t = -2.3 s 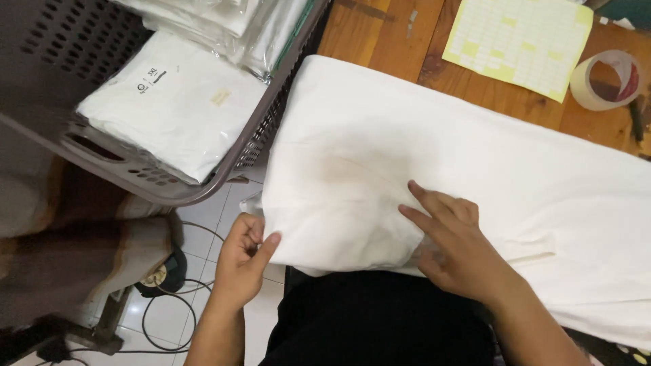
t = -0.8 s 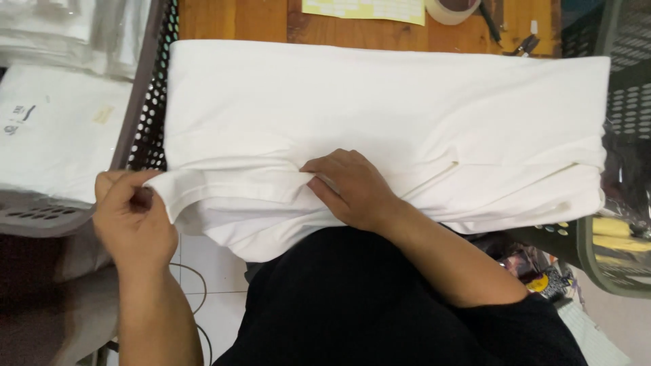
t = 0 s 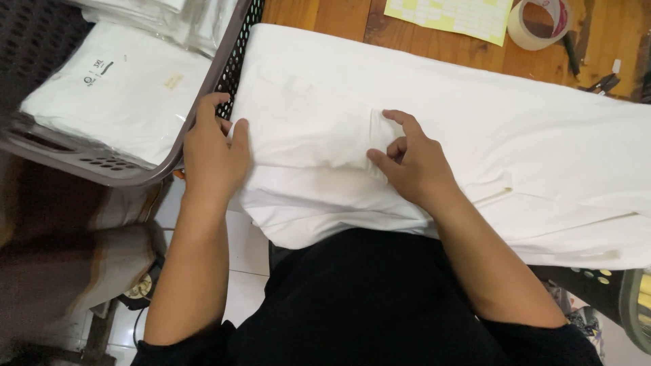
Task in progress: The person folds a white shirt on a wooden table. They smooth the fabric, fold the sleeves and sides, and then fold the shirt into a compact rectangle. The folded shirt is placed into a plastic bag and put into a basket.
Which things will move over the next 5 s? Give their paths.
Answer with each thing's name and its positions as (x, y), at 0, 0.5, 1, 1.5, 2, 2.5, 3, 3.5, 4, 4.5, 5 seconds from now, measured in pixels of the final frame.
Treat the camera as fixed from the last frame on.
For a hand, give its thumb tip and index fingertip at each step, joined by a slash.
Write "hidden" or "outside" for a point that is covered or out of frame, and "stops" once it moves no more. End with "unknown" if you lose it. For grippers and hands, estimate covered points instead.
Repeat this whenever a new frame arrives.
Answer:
white shirt: (448, 147) (445, 148) (442, 152) (481, 140) (525, 153) (546, 153) (583, 181) (571, 194) (552, 191) (565, 161) (640, 251)
left hand: (236, 123)/(223, 103) (222, 131)/(232, 124) (324, 184)/(328, 158) (524, 204)/(539, 180) (622, 201)/(636, 195) outside outside outside outside outside/(649, 272) outside
right hand: (375, 154)/(389, 118) (385, 174)/(378, 153) (536, 195)/(528, 168) outside outside outside outside outside outside (554, 259)/(537, 243) (628, 344)/(624, 323)

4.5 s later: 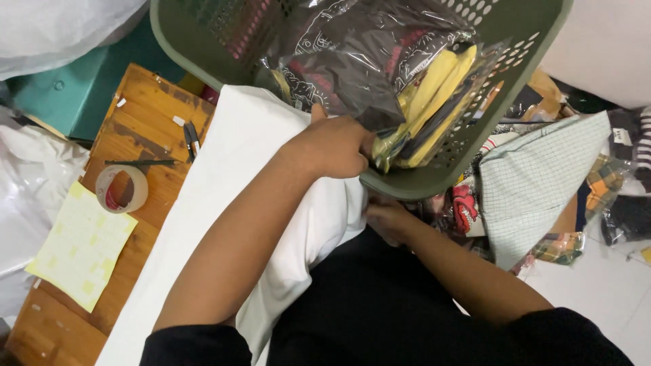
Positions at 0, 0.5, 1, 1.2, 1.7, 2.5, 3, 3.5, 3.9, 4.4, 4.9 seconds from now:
white shirt: (229, 219) (280, 254) (266, 268) (245, 276) (235, 267) (195, 290) (156, 268) (157, 267) (153, 285) (157, 282) (160, 286)
left hand: (361, 162)/(365, 159) (334, 144)/(357, 134) (331, 146)/(350, 119) (278, 187)/(278, 159) outside/(93, 349) outside outside (74, 311)/(23, 319) (83, 319)/(61, 308) (101, 334)/(67, 329) (114, 317)/(79, 309)
right hand: (350, 206)/(343, 197) (392, 258)/(386, 232) (493, 163)/(494, 161) (462, 157)/(474, 139) (236, 121)/(213, 121) (215, 88)/(227, 81) (116, 41)/(121, 24) (124, 72)/(81, 29) (143, 264)/(125, 234) (182, 128)/(176, 91) (186, 103)/(232, 103)

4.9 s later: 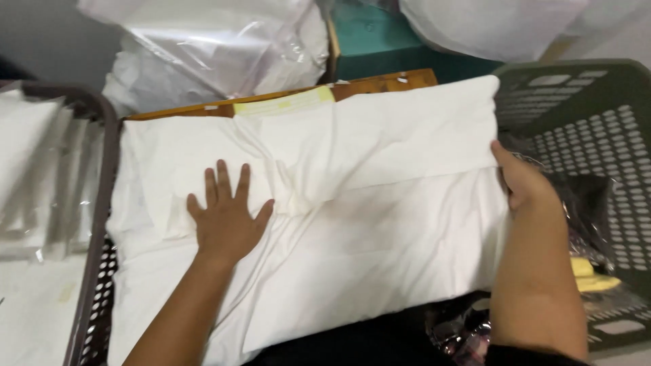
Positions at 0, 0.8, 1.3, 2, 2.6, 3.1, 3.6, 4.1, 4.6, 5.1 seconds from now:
white shirt: (315, 213) (343, 216) (331, 222) (329, 219) (326, 217) (322, 212) (327, 208) (320, 208) (320, 210) (316, 220)
left hand: (270, 201)/(243, 166) (272, 201)/(242, 171) (267, 224)/(253, 196) (179, 232)/(188, 220) (162, 217)/(171, 210) (150, 138)/(156, 142) (147, 162)/(136, 145) (200, 166)/(192, 143) (219, 191)/(194, 166) (303, 181)/(277, 157)
right hand: (489, 141)/(490, 162) (512, 142)/(518, 136) (396, 195)/(395, 174) (303, 220)/(295, 201) (313, 210)/(306, 198) (312, 138)/(316, 136) (307, 142)/(314, 136) (306, 147)/(314, 140) (306, 145)/(314, 138) (372, 163)/(370, 133)

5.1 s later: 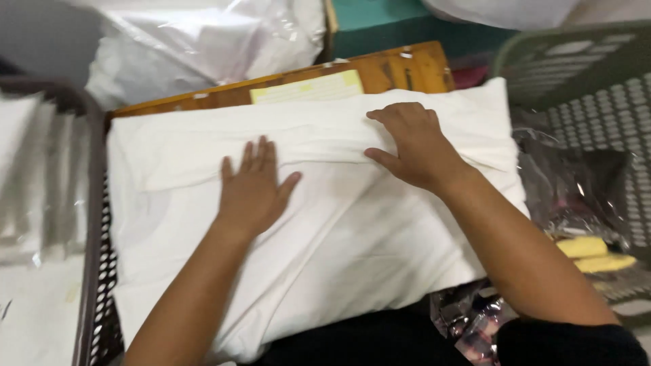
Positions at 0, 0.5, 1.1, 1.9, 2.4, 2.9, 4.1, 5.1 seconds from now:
white shirt: (315, 213) (386, 195) (416, 180) (370, 187) (377, 177) (389, 178) (435, 177) (372, 204)
left hand: (299, 173)/(272, 147) (462, 180)/(470, 166) (500, 156)/(498, 153) (476, 119)/(463, 128) (467, 150)/(477, 137) (466, 150)/(480, 123) (512, 167)/(501, 158) (273, 161)/(244, 139)
right hand: (373, 151)/(371, 118) (535, 188)/(536, 166) (546, 151)/(535, 148) (484, 130)/(476, 130) (526, 117)/(535, 106) (542, 132)/(546, 111) (511, 152)/(509, 149) (506, 184)/(505, 158)

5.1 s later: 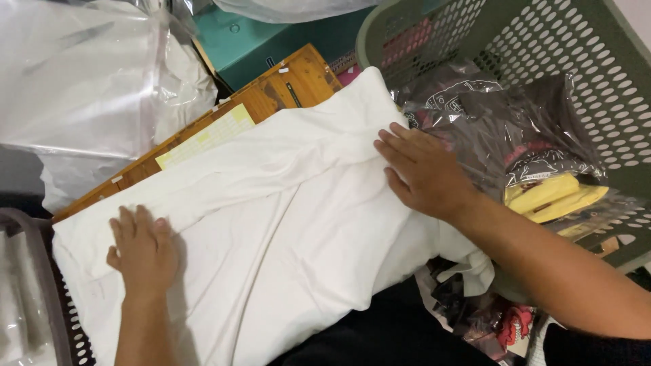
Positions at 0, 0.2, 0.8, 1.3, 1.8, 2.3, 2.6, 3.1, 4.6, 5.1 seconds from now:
white shirt: (264, 229) (257, 233) (243, 240) (237, 250) (241, 250) (244, 257) (256, 243) (265, 246) (244, 214) (169, 264)
left hand: (162, 219)/(140, 205) (144, 233)/(115, 220) (214, 243)/(192, 206) (222, 296)/(206, 257) (193, 362)/(182, 341) outside outside outside unknown
right hand: (389, 165)/(378, 141) (376, 158)/(356, 138) (309, 207)/(300, 163) (351, 235)/(345, 188) (455, 298)/(467, 247) (549, 219)/(554, 217) (544, 209)/(545, 213) (378, 313)/(363, 296) (309, 131)/(319, 132) unknown

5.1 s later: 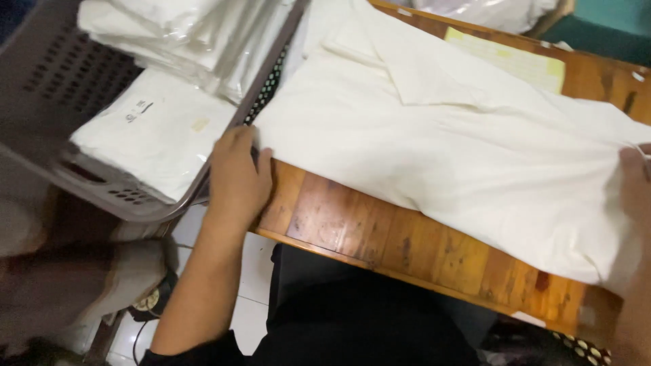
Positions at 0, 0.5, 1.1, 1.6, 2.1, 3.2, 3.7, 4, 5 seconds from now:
white shirt: (448, 142) (422, 125) (422, 131) (445, 144) (422, 164) (383, 157) (413, 156) (391, 144) (365, 128)
left hand: (267, 145)/(257, 125) (266, 140)/(256, 134) (246, 136)/(245, 134) (254, 173)/(248, 178) (260, 219)/(257, 216) (252, 215)/(252, 201) (254, 213)/(253, 201) (253, 213)/(253, 200) (249, 191)/(244, 184)

